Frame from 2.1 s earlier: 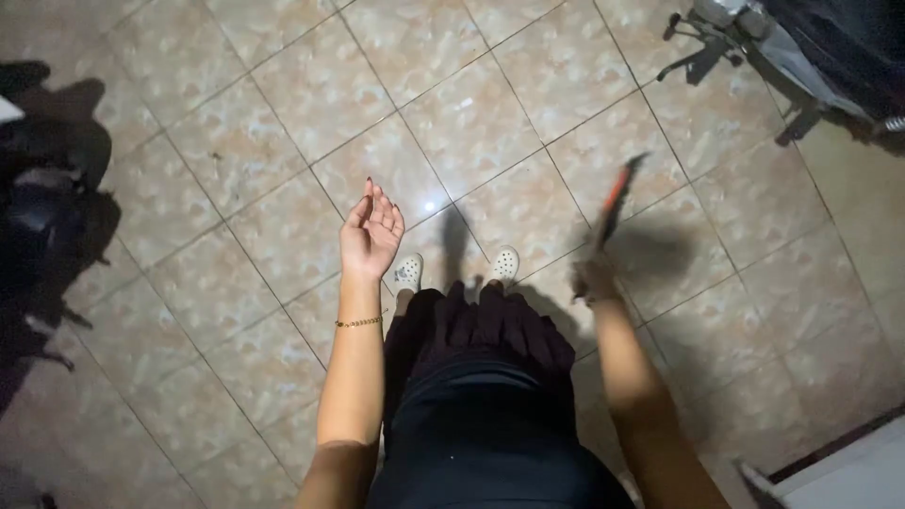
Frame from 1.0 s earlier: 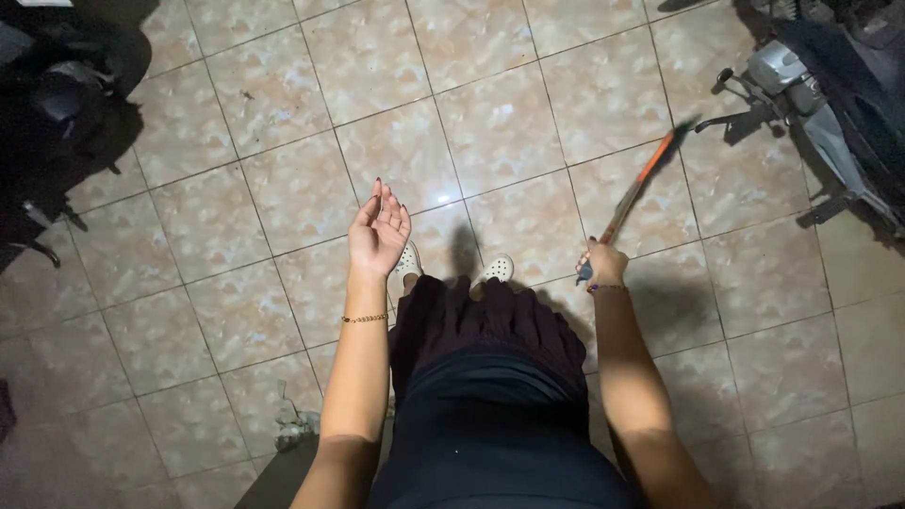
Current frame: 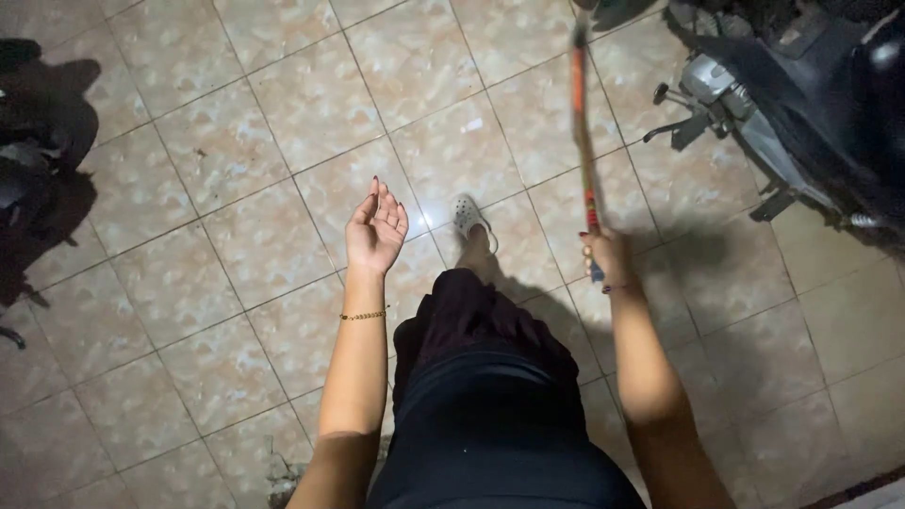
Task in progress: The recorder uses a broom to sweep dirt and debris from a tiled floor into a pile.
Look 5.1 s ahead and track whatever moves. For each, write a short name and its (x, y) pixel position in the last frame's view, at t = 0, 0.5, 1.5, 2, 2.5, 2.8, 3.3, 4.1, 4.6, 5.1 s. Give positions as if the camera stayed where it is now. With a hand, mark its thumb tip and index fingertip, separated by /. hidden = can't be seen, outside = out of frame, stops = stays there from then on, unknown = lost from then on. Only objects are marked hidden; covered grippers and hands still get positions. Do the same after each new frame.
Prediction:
broom with orange head and black bristles: (584, 148) (529, 120) (481, 64) (308, 38) (353, 243) (378, 186) (329, 98) (359, 28) (320, 239) (317, 356)
left hand: (370, 196)/(373, 179) (352, 111)/(350, 94) (282, 170)/(271, 157) (302, 209)/(286, 201) (356, 262)/(340, 261) (377, 272)/(361, 274) (385, 252)/(368, 253) (394, 260)/(378, 261) (408, 291)/(395, 295) (388, 351)/(377, 357)
right hand: (579, 235)/(577, 232) (525, 170)/(529, 171) (498, 99)/(502, 98) (410, 96)/(413, 95) (407, 180)/(411, 179) (409, 130)/(411, 132) (418, 79)/(417, 82) (428, 38)/(432, 38) (388, 155)/(387, 166) (346, 286)/(350, 288)

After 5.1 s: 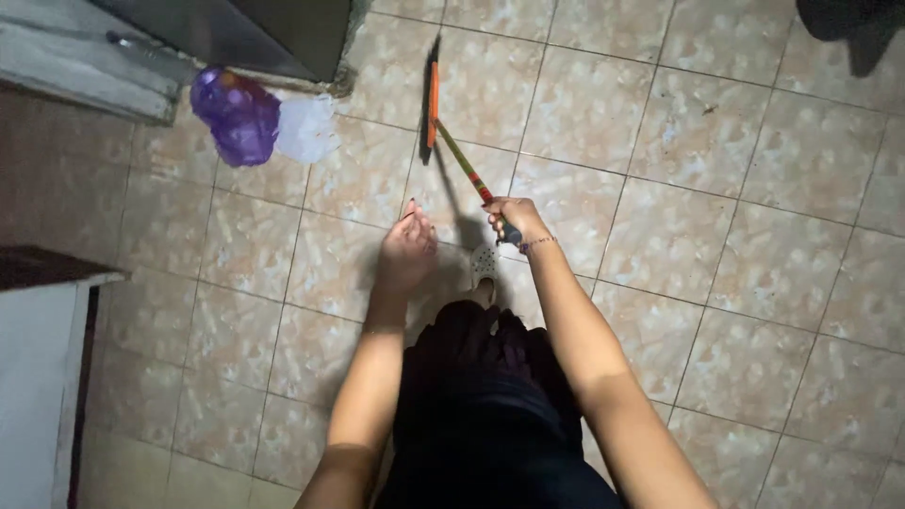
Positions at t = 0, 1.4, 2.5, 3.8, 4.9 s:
broom with orange head and black bristles: (450, 141) (538, 217) (463, 155) (501, 29) outside
left hand: (410, 217)/(413, 200) (509, 144)/(519, 135) (436, 120)/(445, 109) outside outside
right hand: (490, 209)/(486, 208) (562, 312)/(554, 308) (510, 245)/(506, 238) (527, 103)/(526, 105) (732, 93)/(727, 94)

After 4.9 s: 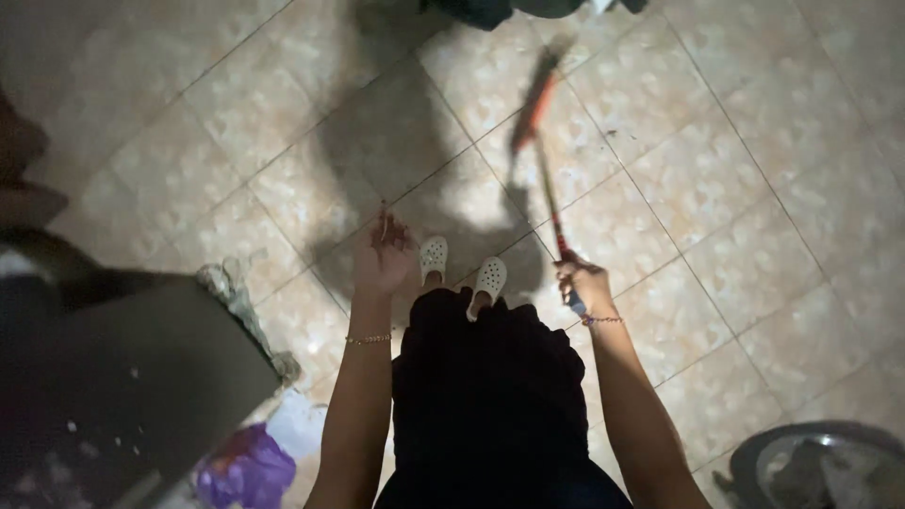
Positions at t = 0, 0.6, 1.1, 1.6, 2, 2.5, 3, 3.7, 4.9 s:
broom with orange head and black bristles: (542, 158) (564, 222) (502, 160) (417, 178) (559, 199) (408, 118) (446, 48) (624, 32) (585, 96)
left hand: (376, 221)/(385, 211) (383, 152)/(392, 139) (397, 132)/(410, 125) (363, 127)/(372, 114) (324, 127)/(335, 114) (362, 94)/(371, 86) outside outside outside
right hand: (564, 265)/(561, 262) (562, 285)/(554, 292) (490, 275)/(496, 262) (460, 262)/(459, 266) (522, 261)/(520, 264) (452, 231)/(453, 238) (477, 122)/(474, 124) (607, 151)/(598, 148) (578, 215)/(589, 217)

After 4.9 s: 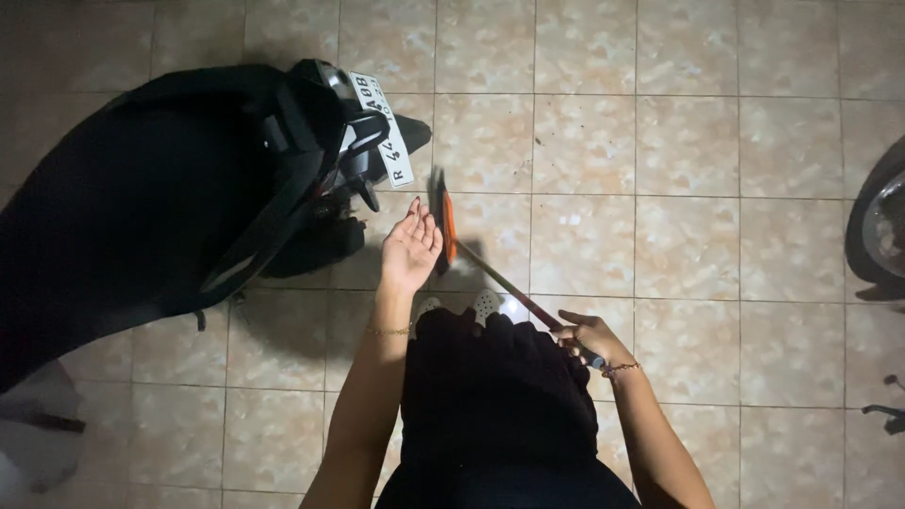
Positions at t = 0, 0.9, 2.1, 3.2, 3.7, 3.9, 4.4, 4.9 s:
broom with orange head and black bristles: (468, 253) (425, 249) (557, 171) (589, 285) (649, 106) (709, 179) (758, 323) (716, 120)
left hand: (410, 216)/(414, 203) (379, 236)/(383, 222) (456, 143)/(461, 132) (575, 34)/(587, 31) (577, 37)/(589, 35) (602, 47)/(614, 47) (667, 42)/(677, 39) (701, 62)/(710, 57)
right hand: (555, 333)/(561, 313) (504, 302)/(502, 303) (574, 242)/(577, 239) (545, 285)/(548, 285) (595, 194)/(591, 193) (628, 238)/(629, 238) (692, 319)/(687, 323) (692, 189)/(679, 192)

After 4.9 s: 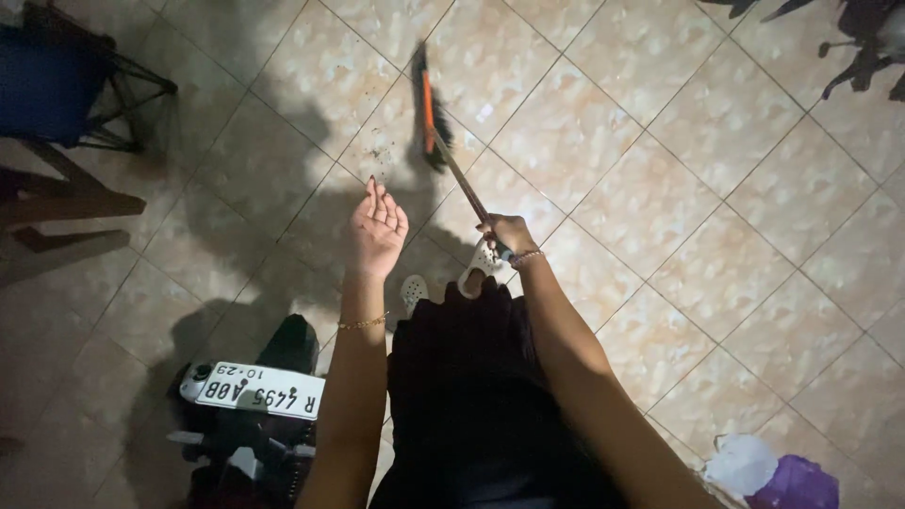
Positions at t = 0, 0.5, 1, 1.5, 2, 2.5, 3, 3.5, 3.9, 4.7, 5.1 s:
broom with orange head and black bristles: (445, 153) (643, 136) (560, 143) (542, 54) (773, 103) (548, 13) outside outside outside outside outside
left hand: (369, 198)/(373, 179) (415, 166)/(418, 152) (396, 159)/(401, 144) (430, 114)/(437, 96) outside outside outside outside outside outside outside
right hand: (486, 225)/(483, 228) (613, 223)/(614, 223) (547, 215)/(548, 215) (585, 193)/(585, 182) (721, 153)/(717, 166) (537, 109)/(542, 108) outside outside outside outside outside

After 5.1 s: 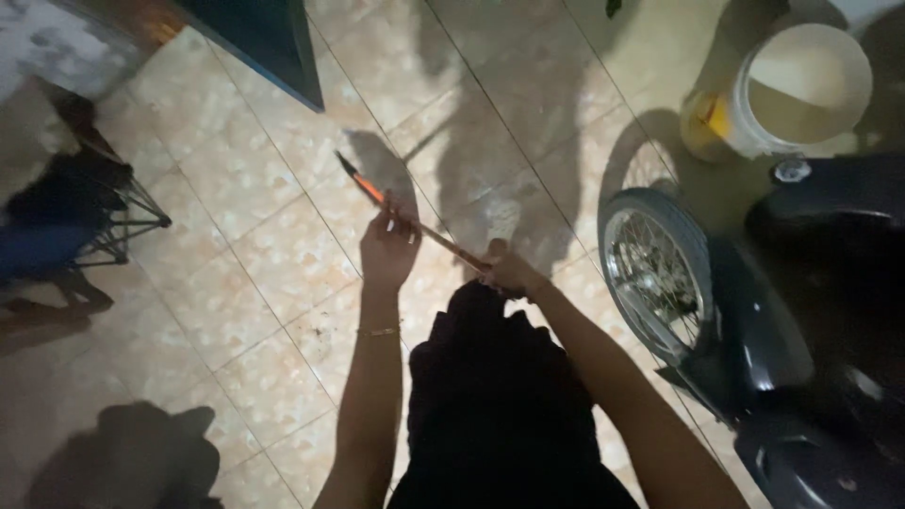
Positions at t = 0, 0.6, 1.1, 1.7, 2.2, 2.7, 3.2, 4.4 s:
broom with orange head and black bristles: (407, 219) outside (512, 40) outside outside outside outside outside
left hand: (384, 210)/(387, 195) (387, 59)/(391, 43) outside outside outside outside outside outside
right hand: (482, 279)/(484, 276) (642, 72)/(640, 85) (540, 126)/(544, 128) outside outside outside outside outside

